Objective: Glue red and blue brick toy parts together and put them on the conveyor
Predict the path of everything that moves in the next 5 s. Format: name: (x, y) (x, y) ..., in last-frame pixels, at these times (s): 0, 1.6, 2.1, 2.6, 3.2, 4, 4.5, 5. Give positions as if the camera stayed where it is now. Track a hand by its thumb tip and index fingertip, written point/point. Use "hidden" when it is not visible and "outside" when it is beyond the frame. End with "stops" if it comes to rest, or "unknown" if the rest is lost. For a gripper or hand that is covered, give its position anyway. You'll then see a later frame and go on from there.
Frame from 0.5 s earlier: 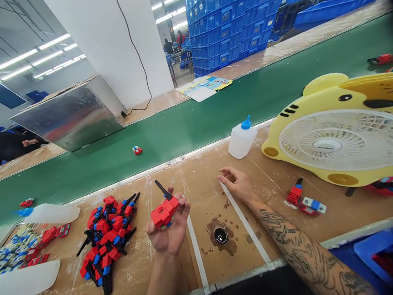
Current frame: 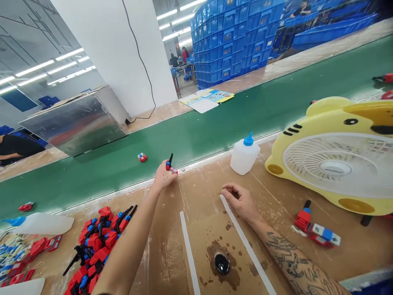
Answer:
red and blue brick toy with black rod: (170, 166) (235, 148) stops
red, white and blue toy body: (142, 157) (214, 205) hidden hidden (220, 204) (227, 207) (231, 209) (219, 218)
red and blue brick with black rod: hidden hidden (134, 222) (175, 220) (177, 220) (239, 293) (213, 247) (195, 206)
left hand: (176, 174)/(171, 160) (147, 187)/(149, 186) (137, 216)/(135, 212) (160, 213)/(160, 205) (174, 228)/(177, 219) (224, 284)/(242, 281) (211, 254)/(213, 234) (198, 212)/(192, 197)

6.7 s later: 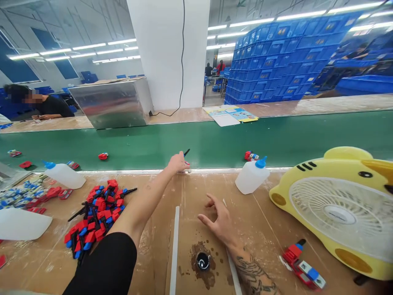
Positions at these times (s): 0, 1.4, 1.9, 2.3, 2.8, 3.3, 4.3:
red, white and blue toy body: (185, 163) (224, 160) stops
red and blue brick with black rod: (184, 156) (222, 157) stops
red, white and blue toy body: (103, 156) (103, 156) (114, 159) (115, 159) (214, 202) (219, 207) (216, 205)
red and blue brick with black rod: hidden hidden hidden hidden hidden (125, 191) (177, 219)
right hand: (200, 213)/(206, 195) (119, 172)/(126, 175) (114, 162)/(116, 156) (117, 162)/(116, 157) (217, 193)/(216, 192) (221, 201)/(216, 191) (220, 203)/(214, 197)

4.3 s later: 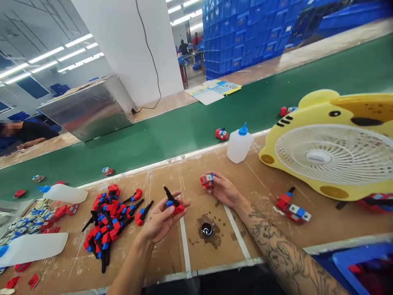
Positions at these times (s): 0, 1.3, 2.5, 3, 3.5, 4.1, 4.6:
red, white and blue toy body: (208, 180) (204, 177) (205, 177) (183, 154) (200, 143) stops
red and blue brick with black rod: (174, 203) (198, 240) (198, 169) (183, 144) (198, 140) stops
red, white and blue toy body: (108, 171) (108, 171) (108, 171) (108, 171) (108, 171) (157, 159) (186, 163)
red and blue brick with black rod: hidden hidden hidden hidden hidden (146, 196) (155, 188)
left hand: (174, 206)/(176, 193) (200, 236)/(224, 241) (212, 179)/(206, 166) (188, 141)/(184, 140) (177, 160)/(171, 152) (141, 199)/(148, 196) (149, 197)/(156, 197)
right hand: (212, 177)/(207, 174) (212, 184)/(208, 171) (207, 185)/(206, 172) (204, 182)/(205, 172) (205, 179)/(208, 179) (143, 166)/(140, 156) (160, 177)/(164, 169)

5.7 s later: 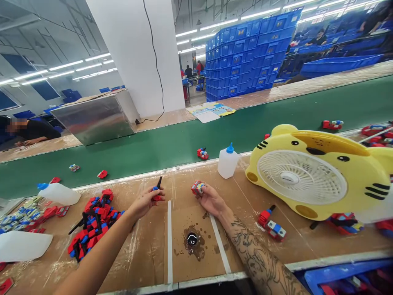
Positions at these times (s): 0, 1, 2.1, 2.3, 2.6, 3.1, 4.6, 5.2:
red, white and blue toy body: (198, 188) (195, 188) (196, 192) (197, 193) (197, 194) (195, 195) (191, 163) (208, 153)
red and blue brick with black rod: (157, 192) (183, 257) (181, 192) (181, 192) (182, 193) (186, 192) (193, 155) (206, 150)
left hand: (160, 194)/(164, 191) (183, 249)/(201, 252) (184, 193)/(180, 185) (181, 193)/(179, 186) (182, 194)/(179, 187) (184, 194)/(184, 186) (191, 157)/(188, 146) (131, 216)/(134, 205)
right hand: (201, 188)/(199, 183) (201, 189)/(199, 183) (197, 193)/(195, 185) (198, 193)/(194, 185) (196, 194)/(193, 185) (189, 201)/(191, 187) (192, 191)/(195, 187) (191, 191)/(193, 195)

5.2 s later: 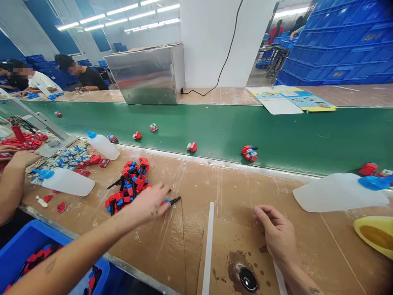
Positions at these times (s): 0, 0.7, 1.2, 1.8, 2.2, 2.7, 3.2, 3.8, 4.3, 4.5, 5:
red, white and blue toy body: (192, 147) (201, 151) (264, 211) (265, 210) (250, 205) (247, 205) (243, 201) (217, 152) (232, 152) (245, 151) (245, 151)
red and blue brick with black rod: (168, 202) (169, 212) (200, 221) (222, 265) (213, 237) (225, 193) (232, 189) (220, 140) (230, 147) (243, 147) (243, 147)
red, white and blue toy body: (154, 127) (154, 127) (154, 127) (154, 127) (154, 127) (154, 127) (154, 127) (154, 127) (154, 127) (154, 127) (195, 131)
left hand: (169, 202)/(172, 190) (180, 218)/(180, 215) (212, 248)/(212, 226) (249, 293)/outside (250, 267)/(266, 258) (262, 217)/(253, 199) unknown
right hand: (257, 210)/(256, 213) (202, 155)/(196, 151) (268, 205)/(264, 203) (300, 233)/(285, 211) (299, 237)/(283, 205) (282, 233)/(277, 205) (264, 222)/(270, 202) (266, 212)/(272, 199) (258, 205)/(260, 201) (236, 174)/(236, 170) (200, 136)/(195, 131)

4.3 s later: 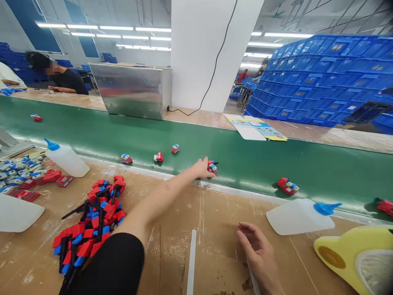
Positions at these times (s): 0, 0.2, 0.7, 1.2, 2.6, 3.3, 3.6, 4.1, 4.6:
red, white and blue toy body: (212, 169) (223, 168) stops
red and blue brick with black rod: (211, 164) (221, 164) stops
red, white and blue toy body: (176, 148) (176, 148) (181, 148) (226, 187) (294, 256) (260, 246) (257, 240) (201, 174) (218, 175)
red and blue brick with black rod: hidden hidden (149, 228) (174, 242) outside (263, 241) (252, 229) (198, 166) (225, 165)
red, white and blue toy body: (158, 157) (158, 157) (158, 157) (158, 157) (158, 157) (158, 157) (158, 157) (209, 166) (251, 185)
left hand: (212, 177)/(206, 161) (178, 189)/(176, 185) (140, 240)/(150, 235) (178, 215)/(179, 216) (232, 293)/(243, 280) (229, 235)/(223, 214) (241, 236)/(230, 211) (200, 178)/(190, 160) (218, 177)/(219, 162)
right hand: (238, 230)/(239, 224) (218, 196)/(218, 192) (184, 152)/(179, 147) (223, 185)/(229, 184) (265, 247)/(251, 221) (234, 248)/(234, 219) (230, 234)/(235, 215) (207, 171)/(213, 160) (248, 189)/(238, 178)

